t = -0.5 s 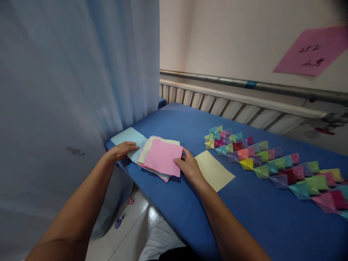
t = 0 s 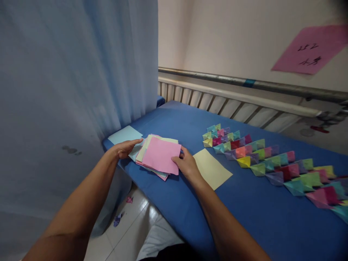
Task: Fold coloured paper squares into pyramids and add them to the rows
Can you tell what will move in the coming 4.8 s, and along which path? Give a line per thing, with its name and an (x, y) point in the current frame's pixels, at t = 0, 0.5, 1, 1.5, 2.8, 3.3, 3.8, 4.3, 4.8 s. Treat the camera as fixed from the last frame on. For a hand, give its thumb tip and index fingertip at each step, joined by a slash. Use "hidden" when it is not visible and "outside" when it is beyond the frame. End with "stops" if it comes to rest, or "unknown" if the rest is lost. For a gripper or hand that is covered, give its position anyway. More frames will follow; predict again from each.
stack of coloured paper squares: (158, 156) (158, 156) (158, 153) (165, 145) (171, 151) (167, 151) (165, 152) (163, 149) (167, 158)
left hand: (147, 140)/(146, 147) (154, 151)/(150, 147) (156, 151)/(151, 142) (158, 151)/(155, 140) (169, 161)/(168, 149) (160, 161)/(153, 138) (162, 160)/(157, 140) (161, 160)/(155, 138) (160, 164)/(159, 144)
right hand: (173, 157)/(175, 145) (172, 157)/(174, 145) (171, 156)/(177, 142) (179, 156)/(181, 138) (178, 159)/(183, 142) (176, 163)/(188, 137) (177, 140)/(170, 134) (163, 150)/(167, 136) (190, 126)/(187, 122)

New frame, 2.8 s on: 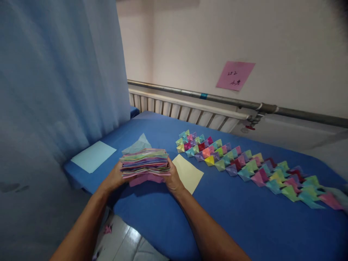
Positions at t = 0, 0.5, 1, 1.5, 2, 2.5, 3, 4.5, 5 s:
stack of coloured paper squares: (145, 165) (141, 164) (139, 166) (137, 164) (142, 172) (143, 167) (144, 162) (135, 163) (130, 166)
left hand: (143, 175)/(142, 162) (134, 177)/(126, 153) (136, 176)/(131, 154) (135, 175)/(128, 152) (134, 180)/(133, 159) (137, 174)/(132, 155) (136, 162)/(135, 156) (132, 172)/(129, 155) (133, 176)/(129, 155)
right hand: (152, 171)/(156, 152) (151, 176)/(161, 147) (148, 153)/(141, 148) (134, 166)/(138, 150) (159, 138)/(157, 133) (158, 137)/(147, 147) (156, 170)/(159, 145) (112, 178)/(124, 152) (121, 169)/(128, 146)

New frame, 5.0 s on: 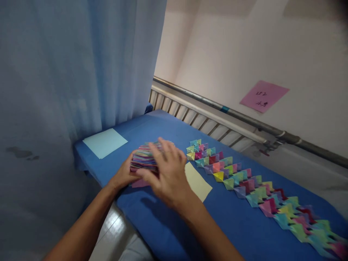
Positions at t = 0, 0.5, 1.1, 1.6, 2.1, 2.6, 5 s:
stack of coloured paper squares: (148, 162) (155, 163) (162, 175) (162, 189) (166, 180) (161, 182) (158, 167)
left hand: (147, 173)/(144, 150) (148, 171)/(145, 152) (158, 172)/(152, 173) (156, 173)/(155, 155) (150, 168)/(156, 175) (157, 181)/(157, 170) (155, 177)/(148, 151)
right hand: (145, 165)/(152, 142) (180, 145)/(164, 149) (159, 200)/(162, 144) (169, 178)/(168, 177) (175, 175)/(173, 172) (169, 178)/(168, 173) (146, 183)/(165, 144)

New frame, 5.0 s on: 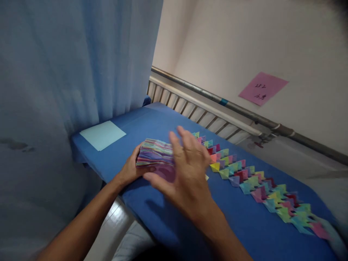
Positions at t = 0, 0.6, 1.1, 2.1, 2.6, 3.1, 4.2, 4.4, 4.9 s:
stack of coloured paper squares: (157, 158) (165, 159) (161, 161) (142, 149) (144, 149) (147, 150) (287, 224) stops
pale yellow paper square: (207, 178) (207, 178) (207, 178) (207, 178) (207, 178) (207, 178) (284, 241) outside outside
left hand: (154, 167)/(146, 144) (155, 166)/(147, 146) (147, 152)/(146, 145) (137, 141)/(134, 139) (138, 137)/(132, 144) (139, 135)/(133, 141) unknown
right hand: (146, 173)/(164, 135) (166, 166)/(175, 144) (164, 160)/(167, 152) (157, 144)/(156, 146) (161, 162)/(155, 161) (172, 166)/(166, 161) (268, 219)/(257, 213) (267, 233)/(259, 219) (269, 240)/(267, 238)

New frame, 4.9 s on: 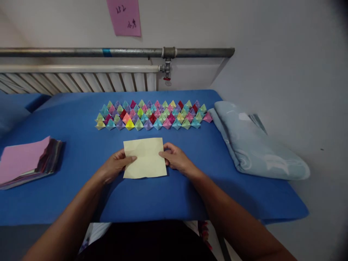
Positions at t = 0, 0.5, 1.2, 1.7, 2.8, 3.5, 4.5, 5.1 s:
pale yellow paper square: (145, 158) (135, 158) (144, 160) (141, 164) (141, 164) (141, 166) (140, 177) (146, 184)
left hand: (139, 158)/(139, 152) (121, 167)/(124, 160) (130, 161)/(125, 166) (144, 175)/(147, 175) (142, 172)/(139, 174) (144, 180)/(148, 173) (134, 179)/(136, 177) (134, 180)/(143, 180)
right hand: (158, 154)/(161, 152) (161, 160)/(157, 154) (155, 163)/(157, 146) (158, 164)/(154, 163) (158, 170)/(160, 173) (157, 173)/(153, 171) (145, 178)/(144, 160) (147, 174)/(143, 162)

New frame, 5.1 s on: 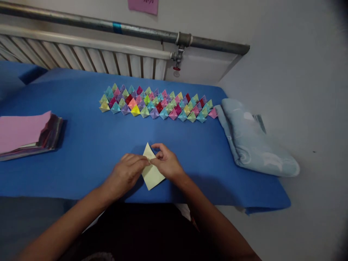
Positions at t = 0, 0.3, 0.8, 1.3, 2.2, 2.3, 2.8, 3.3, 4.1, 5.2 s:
pale yellow paper square: (152, 168) (152, 168) (153, 167) (152, 161) (152, 161) (152, 161) (152, 161) (153, 166) (154, 163) (156, 179)
left hand: (142, 163)/(149, 164) (143, 167)/(150, 168) (146, 177)/(150, 172) (146, 172)/(149, 170) (147, 166)/(144, 167) (147, 165)/(144, 167) (142, 167)/(149, 166) (142, 165)/(143, 157) (144, 167)/(141, 170) (146, 178)/(143, 180)
right hand: (152, 160)/(149, 148) (159, 169)/(154, 156) (167, 172)/(160, 171) (164, 173)/(161, 175) (165, 170)/(166, 175) (164, 170)/(166, 174) (160, 169)/(158, 157) (159, 170)/(159, 169) (159, 167)/(163, 164) (148, 179)/(148, 168)

